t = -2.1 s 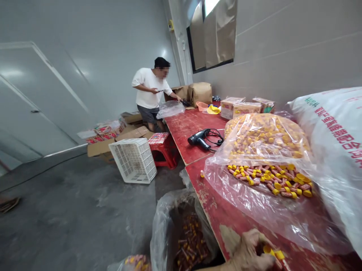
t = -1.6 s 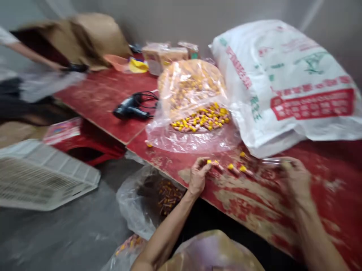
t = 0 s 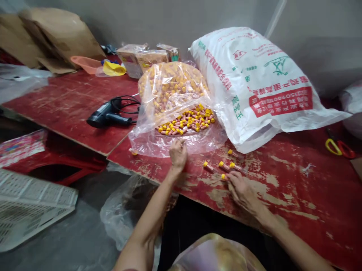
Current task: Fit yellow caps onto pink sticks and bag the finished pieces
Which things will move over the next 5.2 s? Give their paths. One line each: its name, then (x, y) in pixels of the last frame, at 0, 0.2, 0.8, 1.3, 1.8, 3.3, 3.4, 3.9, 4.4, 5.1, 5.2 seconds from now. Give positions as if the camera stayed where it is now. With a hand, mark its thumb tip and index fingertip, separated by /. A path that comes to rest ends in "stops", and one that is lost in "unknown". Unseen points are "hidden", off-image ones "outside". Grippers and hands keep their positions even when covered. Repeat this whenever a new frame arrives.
pink stick with yellow cap: (226, 178) (227, 172) (231, 169) (231, 169) (231, 169) (231, 169) (231, 169) hidden hidden hidden hidden
pink stick with yellow cap: hidden hidden (194, 155) (220, 175) (227, 182) (220, 176) stops
pink stick with yellow cap: hidden hidden hidden hidden hidden hidden hidden (192, 162) (220, 177) (235, 190) (235, 189)
clear plastic tube: (231, 180) (232, 178) (236, 171) (236, 171) (236, 171) (236, 171) (236, 171) hidden hidden hidden hidden
clear plastic tube: hidden hidden hidden (264, 138) (235, 185) (223, 178) stops
left hand: (182, 144)/(186, 142) (182, 133)/(184, 133) (199, 162)/(196, 158) (223, 177)/(222, 174) (224, 184)/(224, 176) (179, 129)/(180, 130) (179, 128)/(179, 130) (186, 160)/(184, 162) (221, 180)/(217, 177) (230, 193)/(237, 190) (217, 178)/(223, 176)
right hand: (228, 182)/(221, 176) (225, 179)/(219, 172) (255, 126)/(253, 124) (256, 140)/(260, 137) (233, 189)/(230, 183) (257, 143)/(252, 140) (256, 132)/(253, 131) unknown

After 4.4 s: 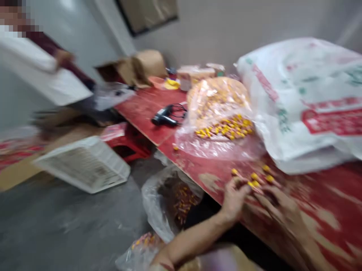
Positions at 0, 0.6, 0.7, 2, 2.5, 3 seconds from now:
pink stick with yellow cap: (255, 187) (272, 211) (272, 210) (276, 195) stops
pink stick with yellow cap: hidden hidden hidden (233, 163) (234, 171) (230, 170)
left hand: (257, 189)/(251, 185) (265, 208)/(274, 209) (251, 188)/(258, 188) (233, 164)/(229, 161) (235, 172)/(231, 171) (232, 174)/(228, 171)

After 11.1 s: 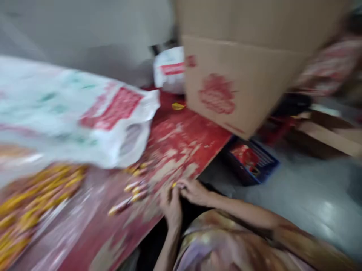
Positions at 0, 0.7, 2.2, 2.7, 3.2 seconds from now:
pink stick with yellow cap: (177, 185) (101, 241) hidden hidden hidden
bunch of yellow-capped tubes: hidden hidden (130, 182) (91, 262) outside
right hand: (180, 192)/(175, 188) (147, 206)/(140, 196) (142, 175)/(137, 172) outside/(93, 256) unknown

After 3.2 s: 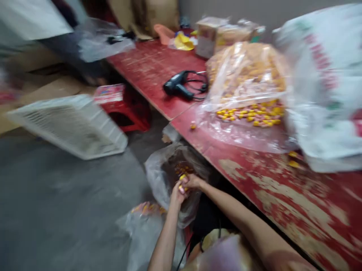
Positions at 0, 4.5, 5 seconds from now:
left hand: (184, 180)/(184, 183) (195, 165)/(194, 165) (257, 122)/(256, 119)

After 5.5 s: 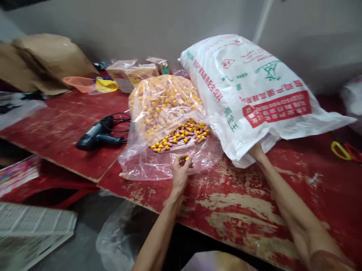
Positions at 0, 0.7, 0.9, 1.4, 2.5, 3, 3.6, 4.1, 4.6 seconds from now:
pink stick with yellow cap: (189, 157) (230, 195) (235, 200) (247, 212) (219, 182) stops
pink stick with yellow cap: hidden hidden hidden hidden hidden (201, 166) (213, 186) (233, 202) hidden
clear plastic tube: hidden (246, 198) (243, 204) hidden (223, 185) stops
clear plastic tube: hidden hidden hidden hidden hidden hidden (259, 166) (240, 205) hidden
left hand: (192, 157)/(188, 157) (232, 203)/(224, 196) (233, 205)/(231, 199) (240, 216)/(246, 211) (193, 142)/(193, 143) (203, 169)/(197, 165) (212, 188)/(208, 181) (229, 205)/(228, 196) (224, 197)/(229, 191)
right hand: (243, 144)/(245, 141) (246, 205)/(247, 197) (240, 209)/(237, 200) (247, 213)/(250, 219) (251, 143)/(247, 142) unknown

